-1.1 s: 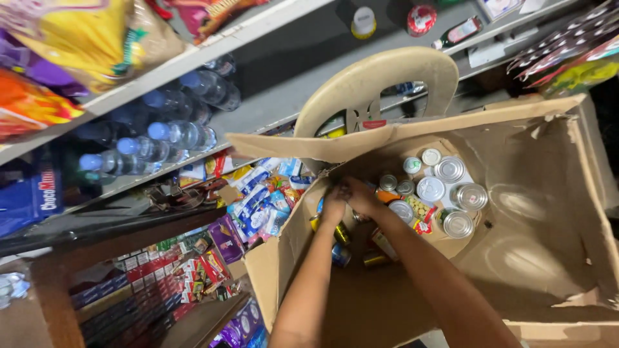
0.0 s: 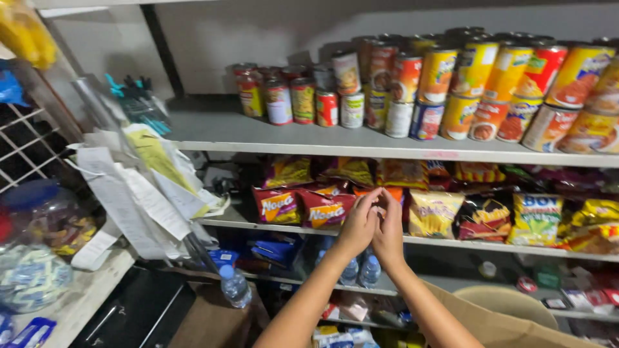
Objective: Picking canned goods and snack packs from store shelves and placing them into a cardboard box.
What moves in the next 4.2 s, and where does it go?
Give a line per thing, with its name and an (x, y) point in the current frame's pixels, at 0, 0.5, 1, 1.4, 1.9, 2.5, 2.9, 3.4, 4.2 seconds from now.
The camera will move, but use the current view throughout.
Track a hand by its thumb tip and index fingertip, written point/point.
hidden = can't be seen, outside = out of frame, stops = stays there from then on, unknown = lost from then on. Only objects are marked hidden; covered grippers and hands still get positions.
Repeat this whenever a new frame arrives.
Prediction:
small red-rimmed can with pale lilac and yellow label: (279, 103) (279, 103) (271, 96) (280, 106) (372, 169) outside outside hidden hidden
left hand: (374, 209)/(380, 190) (271, 118)/(269, 95) (264, 111)/(256, 92) (269, 124)/(263, 93) (376, 179)/(355, 144) outside/(511, 343) outside outside (488, 295)/(490, 281)
right hand: (374, 211)/(385, 191) (284, 125)/(284, 98) (268, 108)/(273, 86) (269, 114)/(281, 86) (362, 176)/(377, 145) outside/(518, 346) outside outside (491, 297)/(489, 281)

